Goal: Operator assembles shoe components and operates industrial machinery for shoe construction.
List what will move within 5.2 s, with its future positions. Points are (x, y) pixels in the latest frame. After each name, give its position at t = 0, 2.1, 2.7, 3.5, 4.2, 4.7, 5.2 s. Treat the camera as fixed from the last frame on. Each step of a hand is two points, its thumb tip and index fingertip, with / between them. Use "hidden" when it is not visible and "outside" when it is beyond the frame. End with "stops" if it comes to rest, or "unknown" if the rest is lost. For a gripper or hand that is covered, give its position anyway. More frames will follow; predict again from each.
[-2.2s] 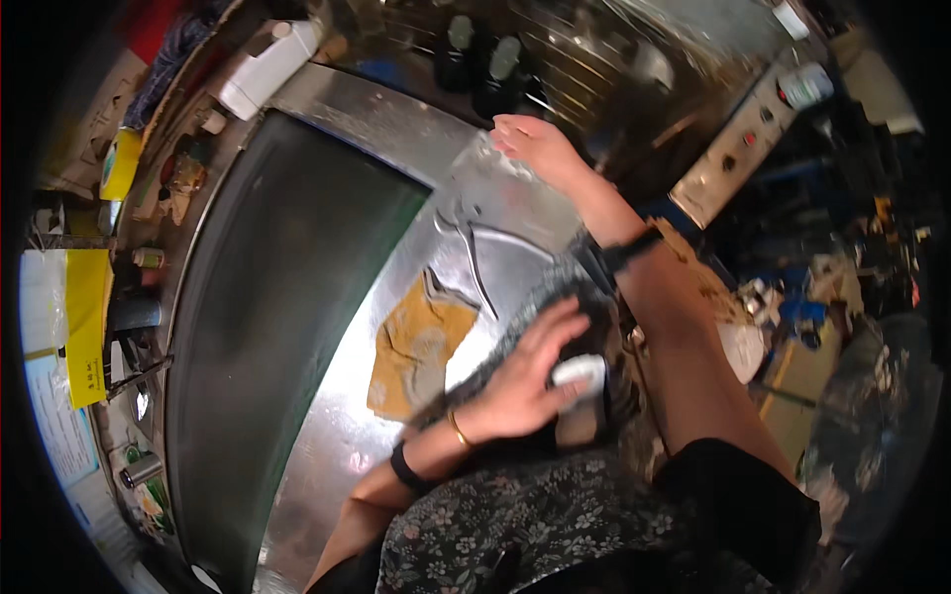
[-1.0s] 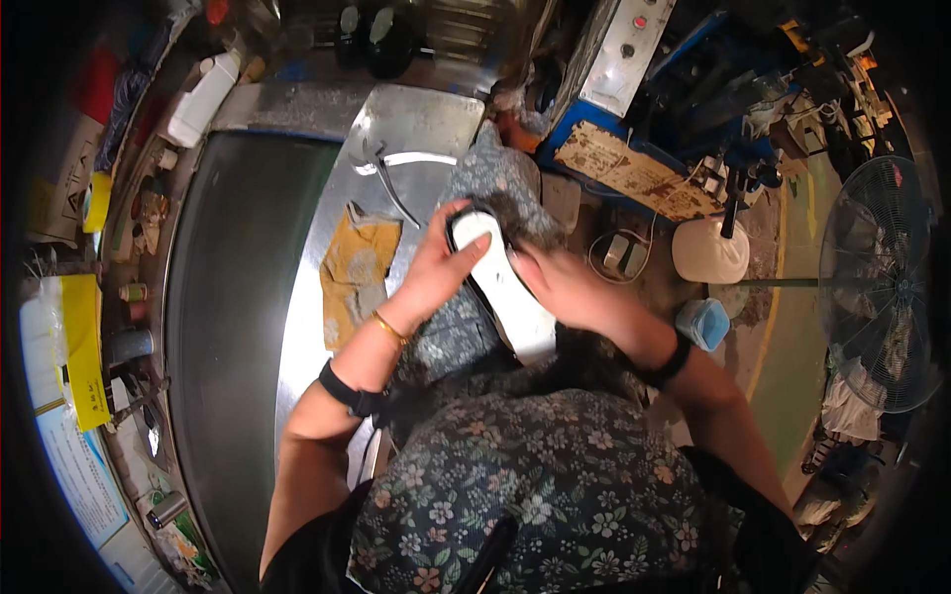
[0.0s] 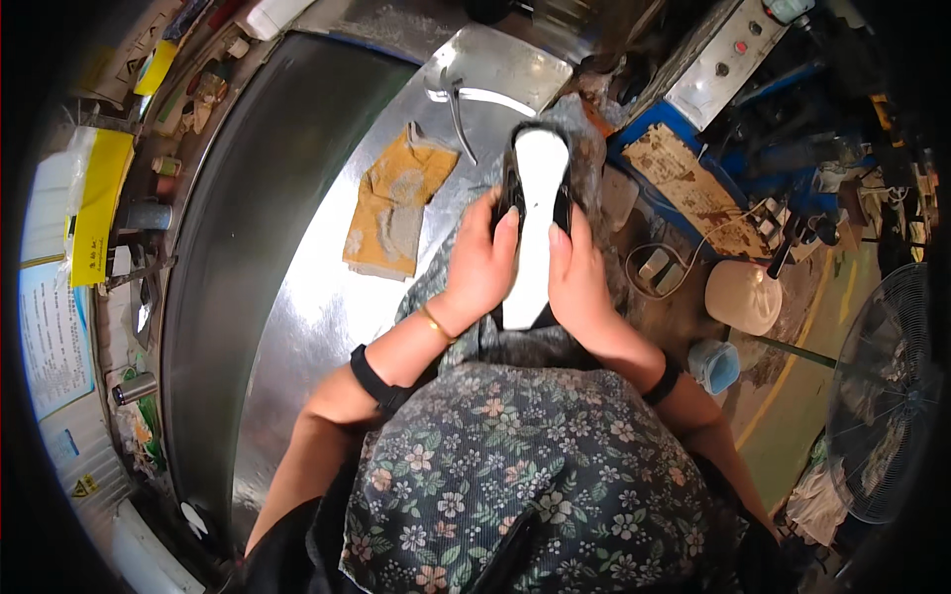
black shoe on a last with white insole: (533, 223) (767, 274) (844, 251) (877, 158) (875, 164) (878, 135) (888, 135)
left hand: (512, 216)/(507, 194) (595, 234)/(590, 222) (574, 256)/(557, 255) (566, 255)/(557, 252) stops
right hand: (554, 242)/(570, 209) (765, 313)/(781, 289) (822, 293)/(854, 283) (853, 165)/(874, 161) (849, 167)/(875, 166) (857, 136)/(879, 135) (868, 135)/(887, 133)

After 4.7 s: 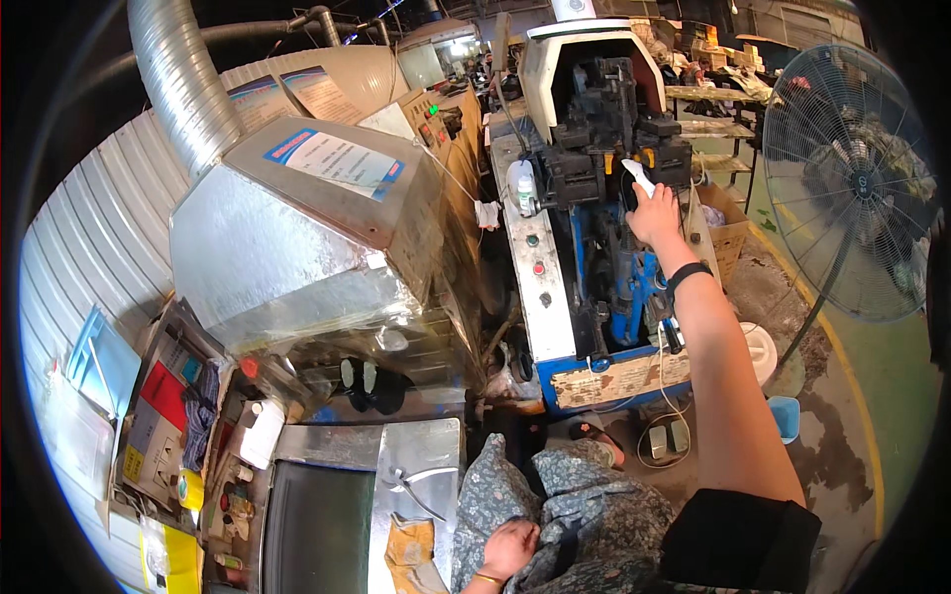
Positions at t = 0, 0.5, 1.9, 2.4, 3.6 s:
black shoe on a last with white insole: (637, 184) (638, 172) (639, 167) (640, 167) (498, 428)
left hand: (539, 534)/(536, 534) (541, 528)/(539, 528) (543, 531)/(541, 529) (543, 531)/(541, 530) (465, 471)/(467, 452)
right hand: (632, 216)/(639, 182) (632, 203)/(637, 171) (635, 188)/(638, 159) (630, 188)/(641, 161) (528, 486)/(550, 422)

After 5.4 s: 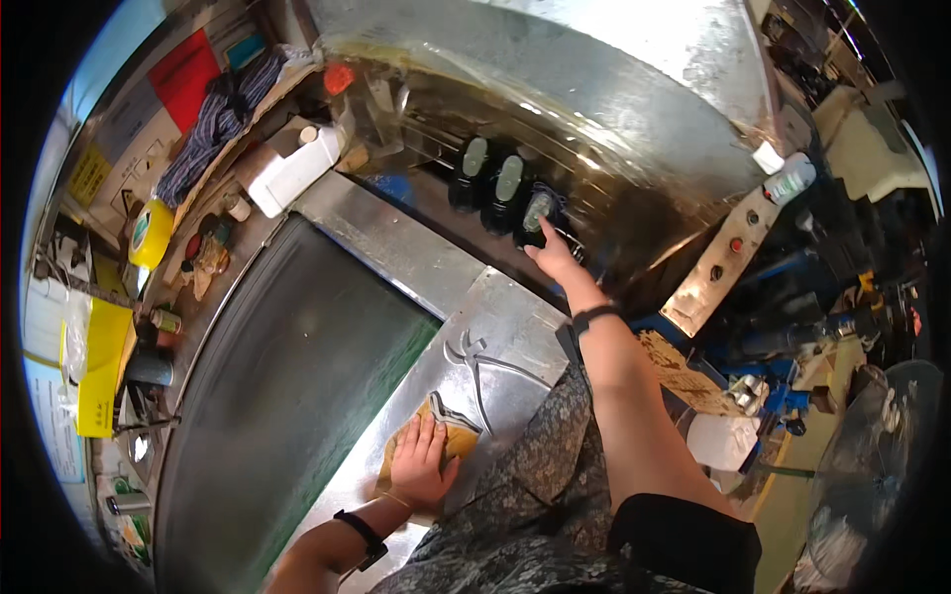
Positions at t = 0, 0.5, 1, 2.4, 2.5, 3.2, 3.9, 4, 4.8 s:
left hand: (456, 461)/(441, 425) (453, 444)/(439, 410) (445, 433)/(434, 400) (449, 442)/(433, 411) (451, 443)/(435, 411) (450, 446)/(438, 417) (446, 527)/(443, 509) (433, 528)/(430, 510) (224, 534)/(224, 548)
right hand: (525, 246)/(547, 222) (599, 469)/(609, 448) (590, 466)/(604, 435) (550, 459)/(550, 426) (550, 459)/(550, 426) (554, 488)/(555, 448) (559, 463)/(553, 441) (559, 458)/(553, 437) (576, 449)/(571, 431)

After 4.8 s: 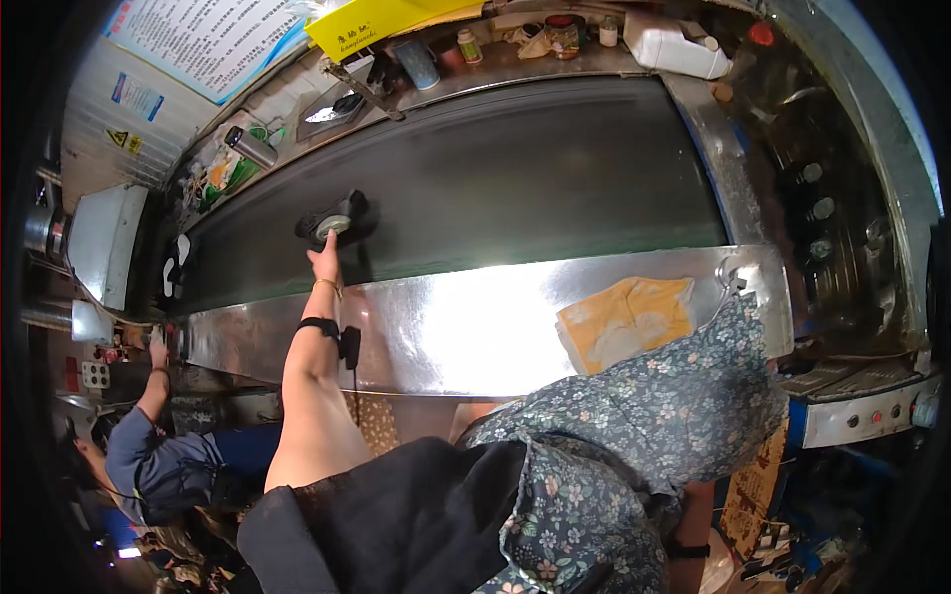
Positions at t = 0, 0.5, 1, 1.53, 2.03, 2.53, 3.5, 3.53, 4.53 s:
black shoe on a last with white insole: (333, 221) (366, 184) (365, 199) (664, 338) (695, 492) (698, 477) (688, 442) (688, 444) (697, 463)
left hand: (337, 228)/(316, 240) (358, 192)/(336, 173) (392, 208)/(384, 179) (609, 342)/(675, 230) (760, 419)/(751, 441) (732, 446)/(748, 426) (719, 408)/(695, 399) (717, 411)/(692, 400) (764, 405)/(751, 413)
right hand: (694, 434)/(702, 418) (696, 447)/(704, 433) (695, 457)/(702, 446) (766, 443)/(812, 403) (734, 465)/(751, 455) (724, 478)/(705, 463) (675, 453)/(717, 446) (675, 452)/(720, 447) (776, 421)/(774, 416)

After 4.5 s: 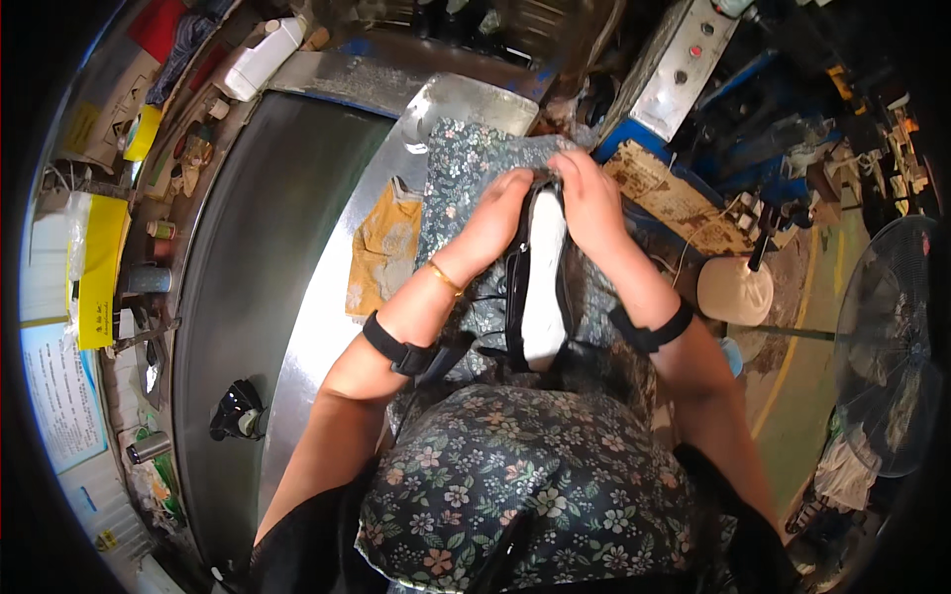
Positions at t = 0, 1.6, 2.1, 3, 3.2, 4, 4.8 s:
black shoe on a last with white insole: (539, 278) (860, 131) (861, 136) (863, 106) (864, 103) hidden hidden
black shoe on a last with white insole: (236, 411) hidden hidden hidden hidden (249, 377) (321, 204)
left hand: (524, 176)/(535, 191) (521, 281)/(523, 273) (513, 281)/(514, 275) (515, 280)/(514, 264) (508, 272)/(508, 267) (210, 390)/(232, 377) (319, 282)/(366, 261)
right hand: (560, 167)/(559, 166) (814, 140)/(834, 122) (815, 137)/(834, 120) (819, 102)/(834, 89) (823, 103)/(836, 90) (621, 244)/(621, 236) (537, 152)/(530, 121)

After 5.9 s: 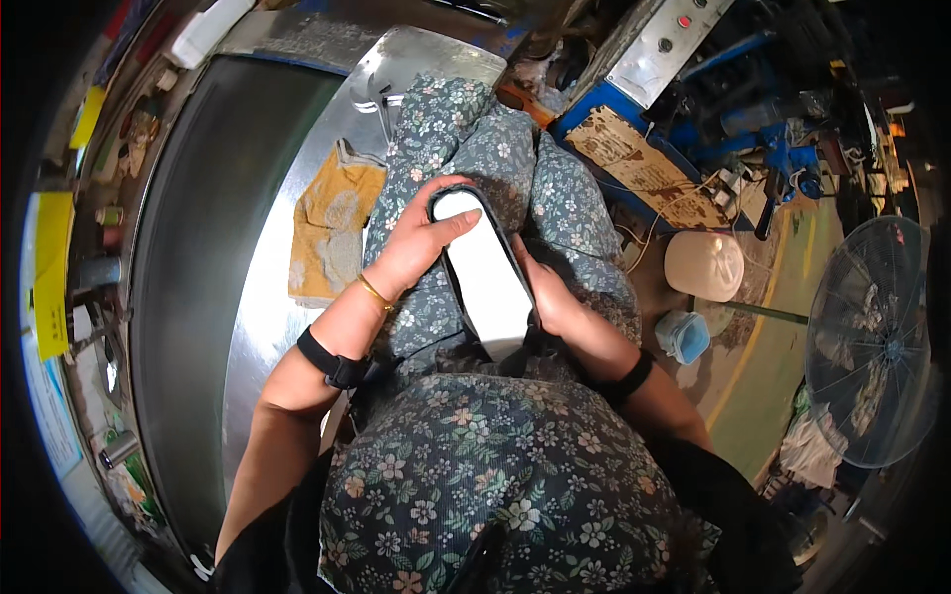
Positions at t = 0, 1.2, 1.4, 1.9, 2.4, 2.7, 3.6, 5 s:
black shoe on a last with white insole: hidden hidden (840, 139) (840, 139) (840, 139) (836, 127) (473, 309) outside
black shoe on a last with white insole: (483, 272) (463, 244) (466, 239) (482, 262) (424, 219) (323, 199) (302, 218) (857, 135)
left hand: (475, 220)/(474, 191) (444, 229)/(421, 213) (445, 241)/(426, 217) (464, 162)/(453, 192) (428, 254)/(404, 202) (358, 305)/(334, 242) (474, 294)/(455, 249) (406, 276)/(406, 257)
right hand: (528, 230)/(490, 255) (470, 240)/(484, 212) (485, 251)/(494, 223) (481, 152)/(494, 153) (525, 90)/(506, 65) (812, 137)/(838, 137) (508, 281)/(480, 235) (833, 154)/(855, 144)

